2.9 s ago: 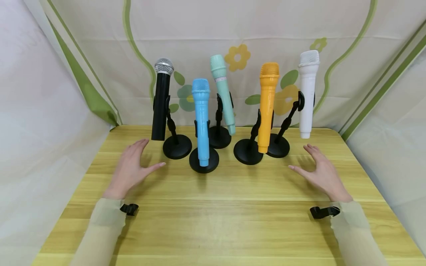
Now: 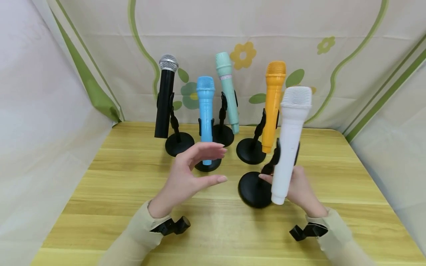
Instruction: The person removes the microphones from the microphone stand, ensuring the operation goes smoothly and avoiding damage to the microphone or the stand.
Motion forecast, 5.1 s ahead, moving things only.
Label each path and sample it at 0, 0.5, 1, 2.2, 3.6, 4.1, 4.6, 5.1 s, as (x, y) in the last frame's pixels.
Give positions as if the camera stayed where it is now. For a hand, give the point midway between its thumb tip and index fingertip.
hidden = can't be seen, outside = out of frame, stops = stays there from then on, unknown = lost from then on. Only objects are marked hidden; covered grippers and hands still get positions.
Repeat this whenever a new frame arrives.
white microphone: (290, 142) (253, 150) (250, 150) (246, 146) (245, 129) (245, 122) (245, 116) (244, 107)
black microphone stand: (267, 172) (236, 183) (235, 184) (234, 184) (234, 183) (236, 181) (236, 178) (237, 177)
left hand: (225, 163) (248, 140) (252, 138) (251, 131) (250, 111) (249, 103) (249, 97) (247, 88)
right hand: (270, 181) (241, 184) (234, 178) stops

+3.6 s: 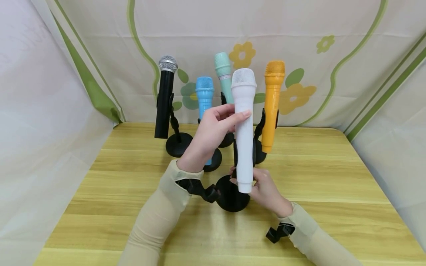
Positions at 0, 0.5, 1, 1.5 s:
white microphone: (244, 129) (244, 122) (244, 116) (243, 107)
left hand: (248, 111) (247, 103) (247, 96) (245, 88)

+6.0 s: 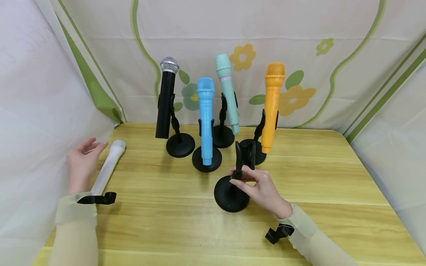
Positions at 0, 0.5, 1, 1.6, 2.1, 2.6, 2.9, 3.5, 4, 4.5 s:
left hand: (97, 140) (101, 115) (132, 112) (185, 122) (220, 139) (239, 154) (243, 154) (246, 155) stops

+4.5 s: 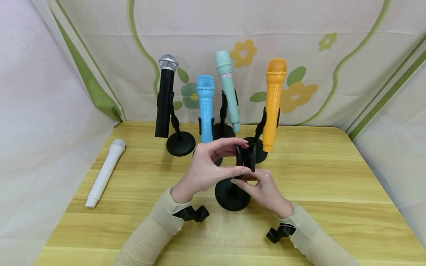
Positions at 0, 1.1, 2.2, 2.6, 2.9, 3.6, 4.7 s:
black microphone stand: (238, 177) (237, 181) (237, 183) (237, 183) (237, 183) (239, 177) (273, 175)
left hand: (246, 157) (244, 162) (243, 167) (242, 167) (243, 166) (241, 157) (232, 175)
right hand: (235, 180) (235, 179) (234, 178) (234, 178) (234, 178) (234, 178) (270, 174)

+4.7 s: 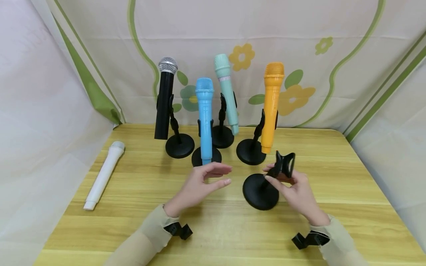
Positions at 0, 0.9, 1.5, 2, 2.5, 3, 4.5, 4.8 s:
black microphone stand: (272, 176) (307, 148) (320, 129) (323, 126) stops
orange microphone: (271, 106) (271, 106) (271, 106) (272, 106) (271, 108) (273, 113) (250, 150) (250, 153)
black microphone stand: (256, 137) (256, 137) (256, 137) (257, 136) (258, 137) (258, 141) (238, 187) (236, 187)
left hand: (231, 176) (254, 149) (257, 137) (260, 134) (260, 135) (261, 139) (243, 176) (241, 177)
right hand: (269, 175) (311, 140) (325, 119) (328, 116) (328, 116) (331, 118) (266, 149) (259, 157)

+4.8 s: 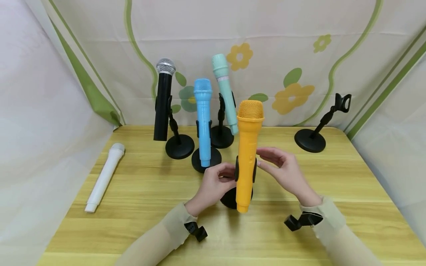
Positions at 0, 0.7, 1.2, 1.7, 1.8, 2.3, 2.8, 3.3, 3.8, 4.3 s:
left hand: (241, 177) (223, 163) (239, 140) (253, 141) (253, 141) (253, 140) (254, 139) (255, 138) (255, 135) (255, 134)
right hand: (258, 157) (243, 177) (239, 177) (243, 179) (243, 179) (241, 180) (243, 180) (242, 179) (243, 181) (239, 179)

